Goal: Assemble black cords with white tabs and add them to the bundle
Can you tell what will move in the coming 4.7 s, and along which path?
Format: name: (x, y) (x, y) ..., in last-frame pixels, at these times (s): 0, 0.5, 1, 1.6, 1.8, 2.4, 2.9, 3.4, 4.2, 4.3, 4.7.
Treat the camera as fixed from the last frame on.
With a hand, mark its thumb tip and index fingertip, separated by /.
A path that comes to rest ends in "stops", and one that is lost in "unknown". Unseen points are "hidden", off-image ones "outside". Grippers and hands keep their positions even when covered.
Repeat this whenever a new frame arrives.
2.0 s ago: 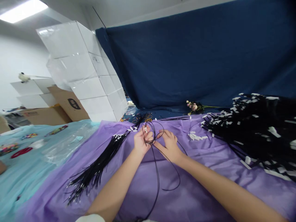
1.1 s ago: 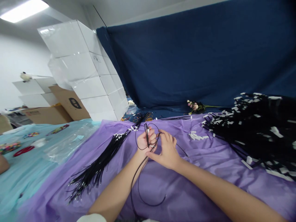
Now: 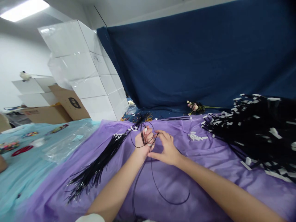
looped black cords with white tabs: (149, 142) (152, 143) (156, 145) (156, 143) (156, 143) (157, 149) (156, 149) (153, 143) (155, 137) stops
left hand: (147, 129)/(147, 129) (149, 128)/(148, 129) (151, 130)/(151, 129) (149, 130)/(148, 129) (150, 130)/(149, 129) (154, 132)/(154, 131) (153, 132)/(152, 131) (150, 130)/(150, 129) stops
right hand: (149, 155)/(154, 138) (156, 144)/(156, 143) (156, 145)/(154, 145) (155, 144)/(153, 145) (154, 145)/(156, 147) (157, 149)/(157, 151) (158, 147)/(159, 147) (168, 133)/(169, 134) (185, 126)/(182, 125) (183, 126)/(181, 123) (192, 115)/(186, 119)

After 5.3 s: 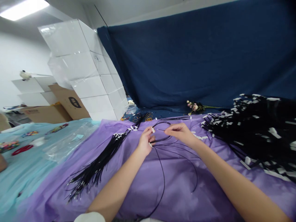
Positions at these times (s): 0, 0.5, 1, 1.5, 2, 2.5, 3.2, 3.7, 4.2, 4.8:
looped black cords with white tabs: (159, 140) (159, 141) (159, 141) (159, 143) (160, 143) (161, 144) (162, 146) (161, 146) (160, 145) (161, 136)
left hand: (155, 128)/(153, 130) (155, 129)/(155, 128) (156, 129)/(156, 129) (156, 130)/(156, 131) (157, 130)/(156, 130) (159, 130)/(158, 131) (160, 130)/(159, 132) (159, 130)/(160, 135) (156, 129)/(157, 134) (153, 129)/(155, 131)
right hand: (166, 132)/(166, 134) (165, 133)/(164, 134) (166, 133)/(164, 134) (166, 134)/(163, 135) (165, 135)/(163, 135) (164, 135)/(162, 136) (163, 136)/(161, 136) (163, 136)/(160, 134) (161, 138)/(158, 134) (157, 149)/(155, 148)

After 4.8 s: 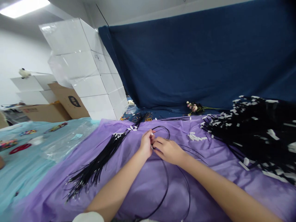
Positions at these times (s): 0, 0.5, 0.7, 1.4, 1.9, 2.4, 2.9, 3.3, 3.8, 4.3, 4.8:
looped black cords with white tabs: (161, 136) (157, 137) (157, 136) (158, 137) (159, 138) (158, 138) (154, 136) (154, 135) (155, 136) (156, 136) (157, 138)
left hand: (153, 129)/(155, 132) (145, 129)/(148, 130) (144, 129)/(146, 131) (146, 128)/(148, 130) (147, 127)/(150, 131) (146, 126)/(148, 130) (142, 125)/(144, 128) (142, 126)/(144, 129) (143, 127)/(145, 129) (143, 127)/(145, 129) (145, 125)/(148, 128)
right hand: (156, 149)/(154, 148) (156, 150)/(152, 146) (156, 148)/(153, 144) (156, 147)/(155, 147) (157, 146)/(155, 147) (157, 149)/(153, 146) (167, 131)/(160, 133) (183, 119)/(178, 116) (187, 114)/(186, 112) (177, 120)/(174, 121) (163, 136)/(158, 133)

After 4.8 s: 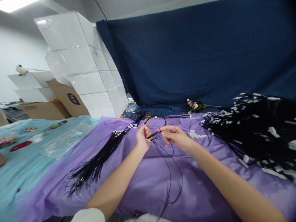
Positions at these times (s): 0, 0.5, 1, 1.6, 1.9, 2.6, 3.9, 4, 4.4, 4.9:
looped black cords with white tabs: (157, 136) (158, 138) (158, 139) (158, 139) (158, 139) (155, 134) (159, 141) stops
left hand: (145, 123)/(148, 125) (151, 125)/(154, 127) (151, 126)/(154, 128) (151, 127)/(155, 128) (151, 125)/(154, 127) (143, 126)/(145, 127) (153, 127)/(156, 129) (154, 127)/(156, 129) (156, 128)/(159, 130) (156, 128)/(160, 130)
right hand: (163, 134)/(158, 130) (160, 133)/(159, 136) (159, 134)/(158, 137) (159, 135)/(158, 137) (160, 132)/(162, 135) (200, 116)/(191, 121) (163, 132)/(166, 135) stops

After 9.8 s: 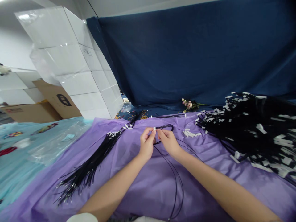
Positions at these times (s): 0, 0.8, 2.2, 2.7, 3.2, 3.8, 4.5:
looped black cords with white tabs: (158, 142) (154, 140) (144, 134) (146, 133) (148, 133) (152, 138) (154, 140)
left hand: (156, 131)/(156, 131) (148, 125)/(149, 126) (140, 123)/(140, 125) (141, 123)/(142, 125) (138, 126)/(138, 128) (149, 125)/(147, 128) (151, 127)/(150, 129)
right hand: (158, 130)/(160, 139) (158, 128)/(155, 134) (154, 142)/(149, 143) (163, 123)/(160, 123) (177, 115)/(172, 117) (156, 136)/(160, 141) (159, 131)/(163, 137)

